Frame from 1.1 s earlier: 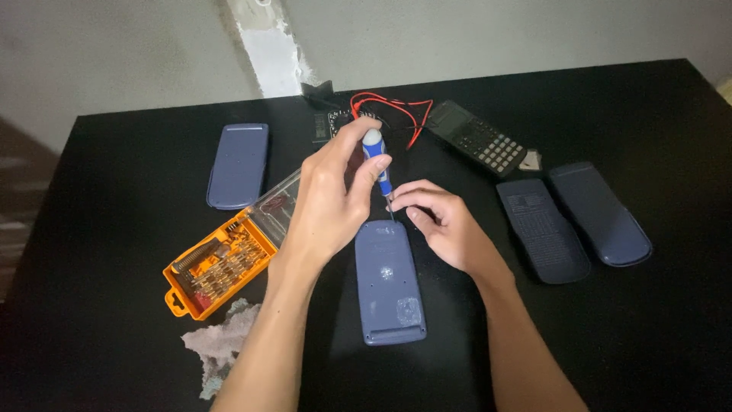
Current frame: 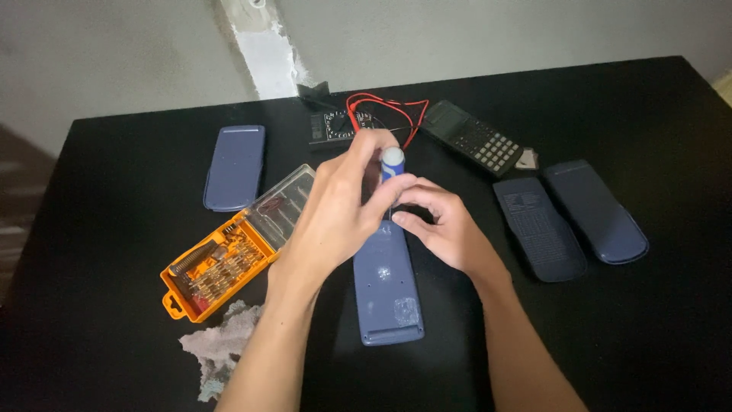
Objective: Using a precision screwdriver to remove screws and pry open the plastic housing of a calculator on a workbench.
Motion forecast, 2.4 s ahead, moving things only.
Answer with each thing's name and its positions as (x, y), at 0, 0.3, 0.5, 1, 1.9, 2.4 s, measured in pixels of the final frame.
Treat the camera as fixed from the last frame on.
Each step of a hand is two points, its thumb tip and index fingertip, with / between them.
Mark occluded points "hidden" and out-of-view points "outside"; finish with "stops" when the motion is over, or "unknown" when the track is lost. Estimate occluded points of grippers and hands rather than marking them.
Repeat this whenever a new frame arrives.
left hand: (409, 177)/(394, 162) (407, 191)/(412, 160) (409, 185)/(405, 159) (409, 183)/(403, 157) (407, 182)/(388, 169) (410, 180)/(390, 162)

